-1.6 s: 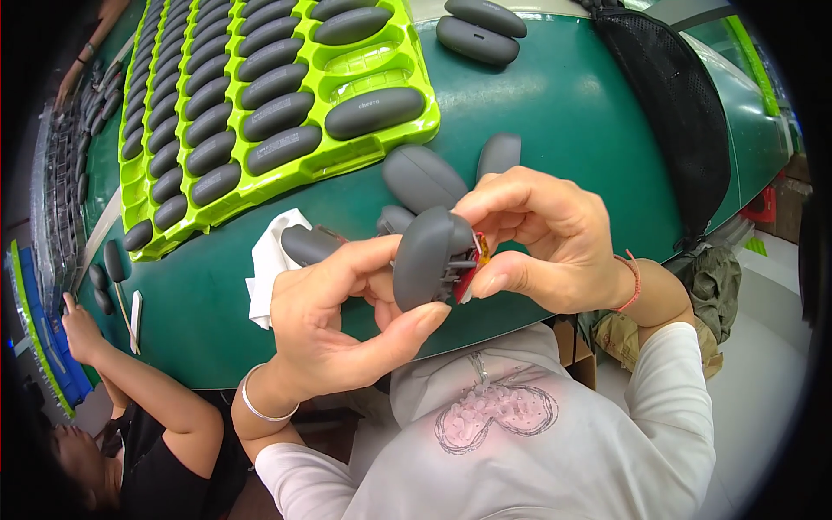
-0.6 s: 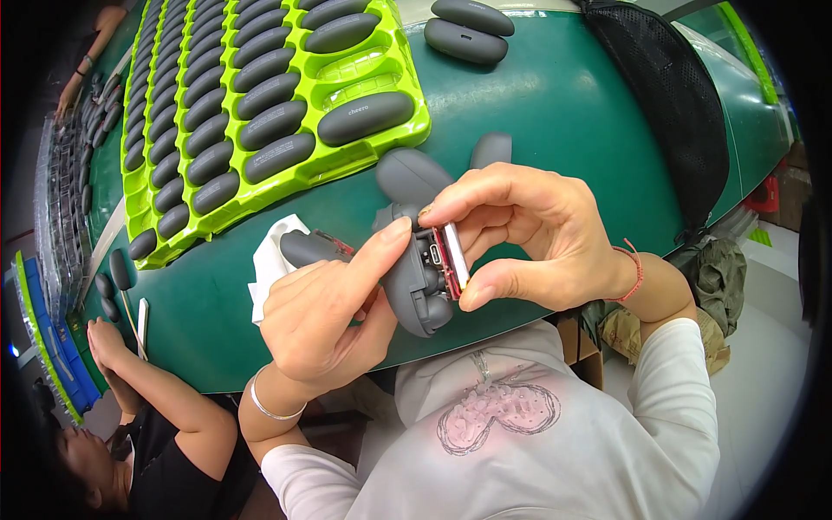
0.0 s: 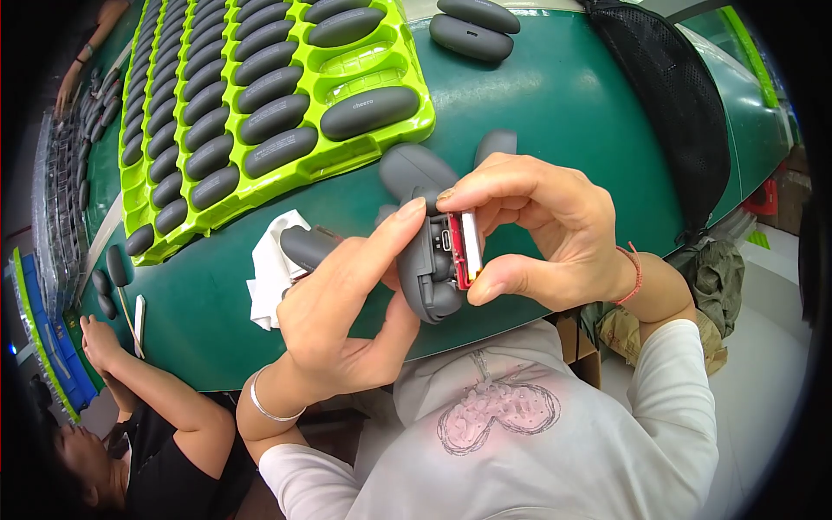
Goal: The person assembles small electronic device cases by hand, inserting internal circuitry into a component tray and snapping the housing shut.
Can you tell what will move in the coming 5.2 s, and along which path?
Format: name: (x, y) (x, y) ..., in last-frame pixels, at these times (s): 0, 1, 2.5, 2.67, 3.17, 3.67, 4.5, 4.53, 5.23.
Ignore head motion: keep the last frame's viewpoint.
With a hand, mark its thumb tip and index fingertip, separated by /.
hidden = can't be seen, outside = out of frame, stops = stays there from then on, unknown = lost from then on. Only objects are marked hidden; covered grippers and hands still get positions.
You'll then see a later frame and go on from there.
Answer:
gray earbud case inner assembly with red circuit board: (433, 265) (419, 258) (356, 238) (355, 238) (356, 238) (348, 231) (399, 246) (401, 246) (413, 253)
gray earbud case outer shell: (497, 144) (497, 144) (497, 144) (497, 179) (512, 194) (494, 236) (475, 233) (474, 233) (471, 248)
left hand: (399, 279)/(415, 210) (407, 298)/(390, 222) (387, 279)/(328, 203) (387, 281)/(327, 205) (383, 281)/(331, 208) (366, 278)/(319, 199) (408, 293)/(371, 198) (410, 293)/(373, 200) (430, 297)/(397, 206)
right hand: (466, 294)/(449, 207) (455, 311)/(441, 221) (528, 165)/(504, 138) (533, 183)/(497, 164) (508, 180)/(467, 177) (485, 183)/(436, 223) (463, 299)/(457, 250) (463, 299)/(461, 250) (464, 307)/(454, 251)

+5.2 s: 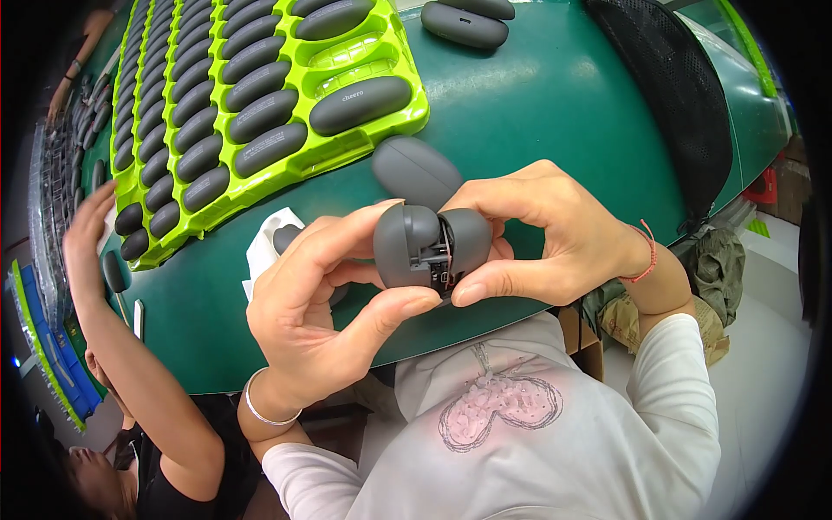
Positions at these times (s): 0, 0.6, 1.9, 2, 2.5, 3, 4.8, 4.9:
gray earbud case outer shell: (468, 243) (465, 238) (462, 222) (464, 220) (455, 221) (455, 227) (448, 284) (449, 283)
left hand: (427, 294)/(389, 201) (428, 295)/(389, 210) (422, 281)/(401, 207) (418, 278)/(400, 202) (415, 281)/(400, 207) (416, 281)/(404, 212) (434, 315)/(389, 219) (434, 318)/(390, 220)
right hand: (463, 304)/(451, 245) (460, 296)/(448, 238) (450, 281)/(457, 226) (451, 278)/(457, 223) (452, 269)/(453, 223) (450, 274)/(450, 230) (474, 296)/(418, 208) (472, 334)/(412, 213)

